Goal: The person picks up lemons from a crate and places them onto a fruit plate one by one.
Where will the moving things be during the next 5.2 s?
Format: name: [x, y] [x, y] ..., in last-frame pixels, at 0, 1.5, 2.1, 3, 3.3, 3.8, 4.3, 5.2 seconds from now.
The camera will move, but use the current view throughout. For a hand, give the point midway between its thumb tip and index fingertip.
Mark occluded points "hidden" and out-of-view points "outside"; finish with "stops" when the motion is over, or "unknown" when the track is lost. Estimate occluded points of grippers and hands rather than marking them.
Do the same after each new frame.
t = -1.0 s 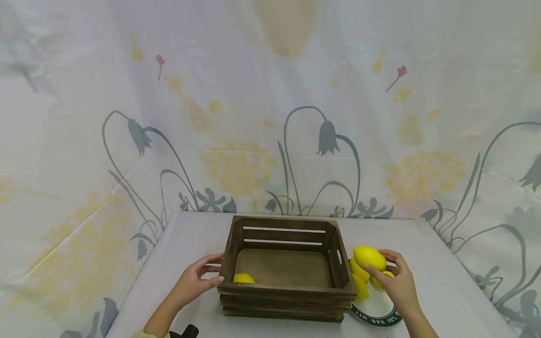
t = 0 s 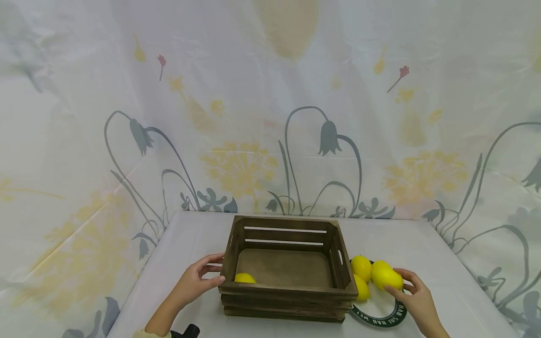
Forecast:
yellow lemon: [386, 276] [386, 295] stops
right hand: [390, 274] [393, 282] [396, 267] [384, 248] [376, 243] [364, 235] [355, 227] [335, 216]

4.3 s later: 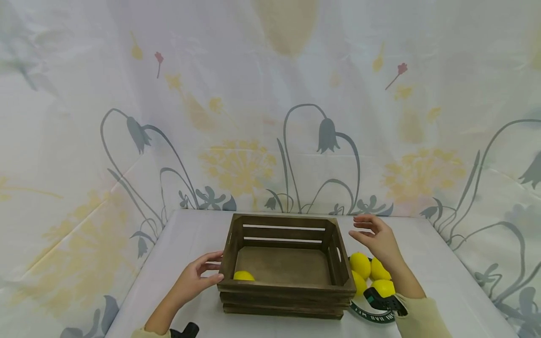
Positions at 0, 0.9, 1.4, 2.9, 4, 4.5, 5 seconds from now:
right hand: [353, 224] [333, 213] [317, 211] [274, 218] [249, 268] [249, 278] [257, 272]

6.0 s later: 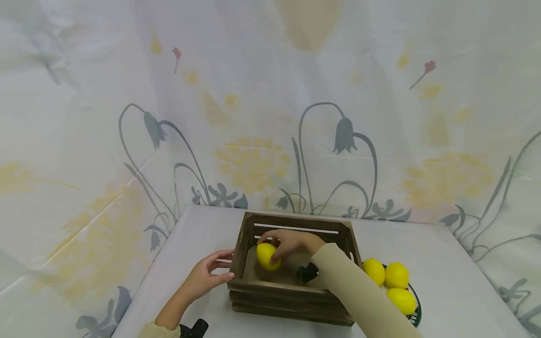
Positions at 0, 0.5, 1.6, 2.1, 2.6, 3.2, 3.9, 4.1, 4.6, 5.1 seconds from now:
yellow lemon: [268, 256] [266, 233] [305, 208] [323, 215] [340, 224] [359, 233] [379, 244] [384, 248] [391, 256] [388, 275]
right hand: [267, 253] [267, 229] [311, 203] [328, 211] [345, 219] [364, 228] [383, 238] [388, 241] [395, 248] [391, 267]

